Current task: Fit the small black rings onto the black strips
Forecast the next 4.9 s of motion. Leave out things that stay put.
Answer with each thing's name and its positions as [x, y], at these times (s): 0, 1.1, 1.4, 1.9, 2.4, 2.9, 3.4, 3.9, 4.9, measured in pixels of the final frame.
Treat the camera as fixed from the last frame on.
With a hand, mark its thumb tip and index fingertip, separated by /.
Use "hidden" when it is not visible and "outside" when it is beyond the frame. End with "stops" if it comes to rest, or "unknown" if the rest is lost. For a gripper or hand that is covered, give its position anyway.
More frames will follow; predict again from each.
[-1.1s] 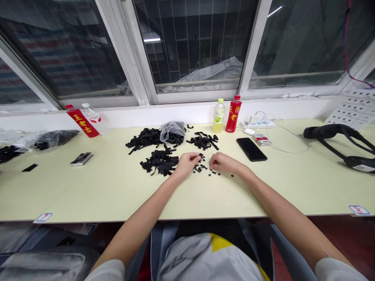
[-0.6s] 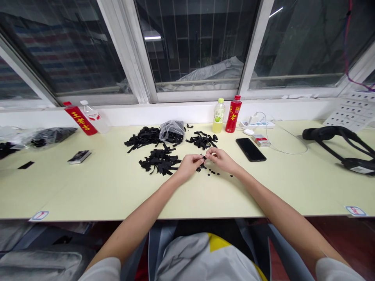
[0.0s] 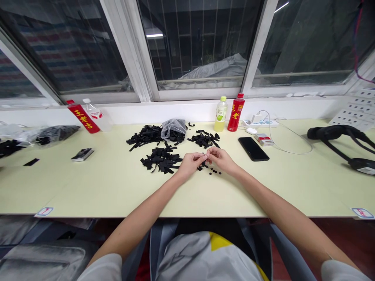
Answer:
black fabric strip: [206, 156] [205, 152] [204, 158] [204, 159] [186, 151] hidden hidden hidden hidden
black fabric strip: hidden hidden hidden hidden hidden [214, 146] [217, 146] [206, 154] [207, 154]
left hand: [212, 155]/[208, 162] [208, 155]/[204, 159] [208, 155]/[204, 159] [208, 154]/[205, 162] [191, 149]/[191, 154] [181, 151]/[181, 146] [188, 150]/[189, 148] [204, 155]/[203, 153] [205, 156]/[200, 163]
right hand: [201, 155]/[207, 156] [202, 154]/[207, 156] [201, 156]/[206, 156] [201, 154]/[208, 157] [210, 143]/[211, 149] [218, 151]/[214, 155] [221, 149]/[218, 152] [204, 153]/[205, 153] [200, 154]/[204, 156]

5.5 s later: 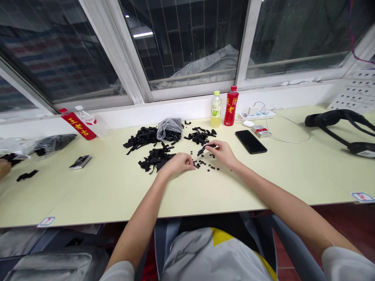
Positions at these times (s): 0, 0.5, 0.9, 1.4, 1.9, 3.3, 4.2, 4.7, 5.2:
black fabric strip: [206, 148] [203, 153] [202, 154] [202, 154] [206, 150] [197, 150] [203, 153] stops
left hand: [199, 169]/[191, 169] [195, 151]/[190, 157] [204, 152]/[199, 162] [205, 148]/[201, 161] [207, 154]/[203, 160] [202, 149]/[198, 155] [207, 155]/[204, 161] [209, 155]/[206, 164] [205, 154]/[205, 156]
right hand: [202, 147]/[205, 148] [198, 153]/[202, 153] [194, 157]/[201, 156] [195, 155]/[203, 155] [199, 154]/[204, 155] [208, 167]/[210, 166] [198, 153]/[205, 154] [200, 156]/[203, 156] [200, 151]/[202, 152]

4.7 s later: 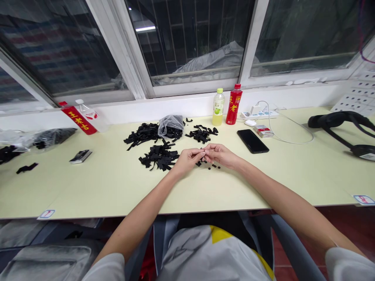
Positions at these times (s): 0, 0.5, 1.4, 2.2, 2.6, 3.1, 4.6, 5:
black fabric strip: [204, 152] [205, 152] [185, 147] hidden hidden hidden hidden hidden
black fabric strip: hidden hidden hidden hidden [211, 137] [209, 149] [207, 145] [208, 144]
left hand: [210, 153]/[207, 162] [206, 151]/[206, 154] [187, 145]/[188, 150] [183, 144]/[181, 137] [187, 146]/[187, 139] [198, 141]/[201, 146] [200, 145]/[197, 154] [201, 158]/[199, 159]
right hand: [201, 154]/[204, 154] [202, 148]/[203, 150] [208, 142]/[207, 147] [213, 140]/[208, 138] [212, 138]/[206, 140] [204, 143]/[207, 137] [203, 148]/[202, 148] [206, 144]/[207, 145]

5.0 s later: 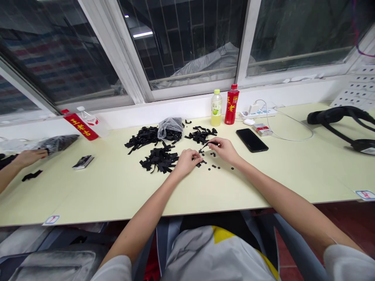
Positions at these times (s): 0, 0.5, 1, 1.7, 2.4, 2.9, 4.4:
black fabric strip: [208, 144] [208, 145] [208, 144] [203, 153] [208, 152] [208, 153] [201, 152]
left hand: [202, 159]/[199, 160] [205, 162]/[203, 163] [205, 162]/[201, 164] [205, 150]/[201, 159] [211, 155]/[206, 161] [211, 156]/[207, 163] [204, 150]/[203, 156]
right hand: [206, 145]/[207, 146] [206, 146]/[205, 147] [205, 146]/[206, 147] [198, 156]/[203, 156] [200, 157]/[206, 155] [202, 151]/[208, 154] [205, 158]/[209, 159]

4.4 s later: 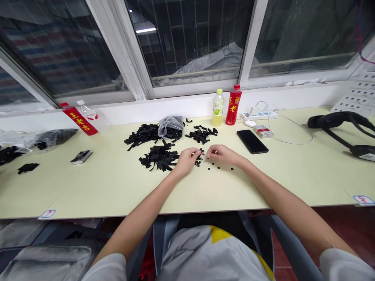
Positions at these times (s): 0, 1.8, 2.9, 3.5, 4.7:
left hand: [203, 150]/[203, 155] [207, 151]/[205, 157] [173, 142]/[172, 141] [195, 150]/[195, 152] unknown
right hand: [204, 158]/[209, 158] [201, 146]/[204, 152] [216, 148]/[211, 149] [209, 149]/[209, 153] [222, 143]/[222, 140]

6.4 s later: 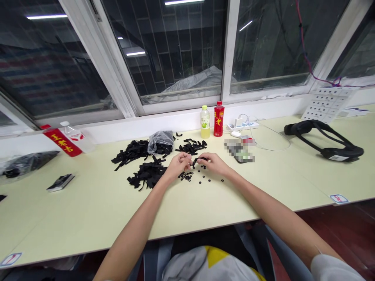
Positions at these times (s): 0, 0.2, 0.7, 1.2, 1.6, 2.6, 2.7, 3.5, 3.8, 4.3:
black smartphone: [239, 152] [239, 152] [239, 152] [239, 152] [239, 152] [235, 145] stops
left hand: [196, 155]/[190, 160] [201, 162]/[197, 165] [201, 162]/[200, 164] [196, 162]/[196, 163] [194, 161]/[195, 161] [194, 162]/[196, 162] [194, 162]/[196, 162] [195, 163]/[198, 164] stops
right hand: [196, 160]/[197, 164] [197, 162]/[198, 167] [198, 161]/[199, 160] [216, 151]/[218, 146] [224, 146]/[231, 139] [234, 154]/[231, 135] [235, 153]/[231, 136] [233, 155]/[224, 137] [232, 155]/[221, 138] [236, 154]/[224, 135]

